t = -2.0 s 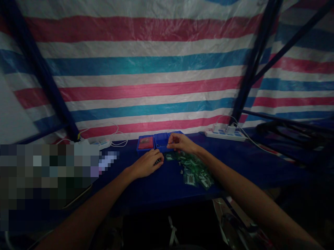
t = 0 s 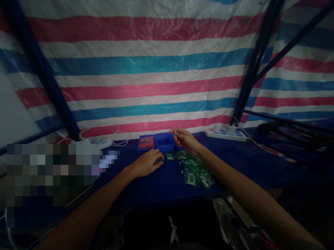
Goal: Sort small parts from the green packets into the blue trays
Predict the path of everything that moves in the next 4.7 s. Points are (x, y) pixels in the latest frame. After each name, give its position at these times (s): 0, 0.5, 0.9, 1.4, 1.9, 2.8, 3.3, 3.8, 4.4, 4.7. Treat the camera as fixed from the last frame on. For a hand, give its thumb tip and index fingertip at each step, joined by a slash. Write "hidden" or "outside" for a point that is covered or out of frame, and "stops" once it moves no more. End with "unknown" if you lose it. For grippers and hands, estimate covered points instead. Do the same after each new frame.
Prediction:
small dark metal part: hidden hidden hidden hidden hidden hidden hidden (176, 156) (173, 135) (173, 132)
right hand: (173, 132)/(171, 133) (169, 137)/(170, 136) (168, 141)/(169, 137) (170, 142)/(171, 142) (171, 143)/(171, 142) (171, 143)/(172, 142) (174, 159)/(177, 154) (177, 165)/(180, 162) (171, 136)/(170, 137) (172, 131)/(174, 135)

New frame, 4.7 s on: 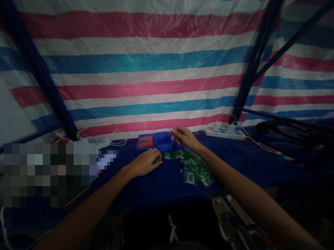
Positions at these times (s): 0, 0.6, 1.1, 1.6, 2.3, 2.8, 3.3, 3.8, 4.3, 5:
right hand: (171, 131)/(173, 135) (171, 131)/(175, 134) (172, 130)/(174, 137) (171, 133)/(169, 136) (170, 134)/(171, 135) (168, 138)/(172, 138) (173, 130)/(171, 136) (169, 137)/(172, 136) (171, 131)/(171, 134) (171, 132)/(171, 131)

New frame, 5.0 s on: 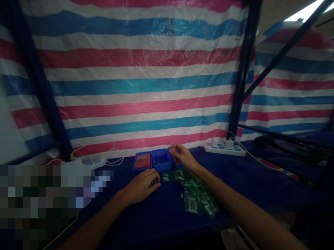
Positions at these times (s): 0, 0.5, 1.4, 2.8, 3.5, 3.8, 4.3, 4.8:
right hand: (169, 150)/(169, 149) (167, 156)/(169, 154) (168, 161)/(168, 160) (168, 162)/(166, 158) (167, 155)/(166, 154) (167, 154)/(168, 152) (168, 152)/(167, 153) (168, 157)/(169, 154)

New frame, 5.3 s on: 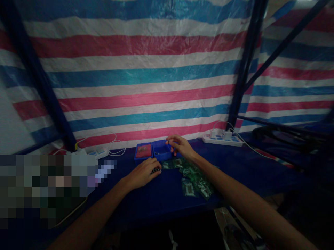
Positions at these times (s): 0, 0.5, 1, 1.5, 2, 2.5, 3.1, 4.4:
small dark metal part: hidden hidden hidden hidden hidden hidden (171, 161) (166, 148)
right hand: (169, 142)/(167, 139) (168, 142)/(169, 139) (167, 146)/(168, 144) (169, 146)/(167, 144) (169, 150)/(168, 150) (183, 176)/(180, 167) (171, 168)/(175, 167) (164, 149)/(168, 148)

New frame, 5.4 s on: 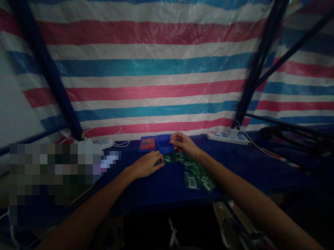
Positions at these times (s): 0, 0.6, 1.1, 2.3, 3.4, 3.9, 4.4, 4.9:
small dark metal part: hidden hidden hidden hidden hidden (177, 161) (172, 152) (175, 136)
right hand: (170, 142)/(172, 140) (173, 137)/(171, 137) (170, 142)/(171, 139) (172, 139)/(172, 137) (176, 158)/(180, 157) (180, 168)/(180, 167) (174, 156)/(174, 158) (175, 138)/(176, 137)

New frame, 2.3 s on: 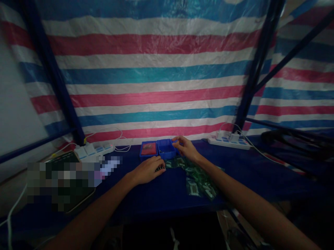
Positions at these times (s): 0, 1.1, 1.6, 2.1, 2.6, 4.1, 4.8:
small dark metal part: hidden hidden (178, 166) (174, 156) (176, 141) stops
right hand: (173, 143)/(173, 141) (177, 162)/(182, 162) (181, 173)/(182, 172) (175, 161)/(175, 163) (176, 142)/(177, 142) (175, 142)/(174, 140) (175, 142)/(177, 137)

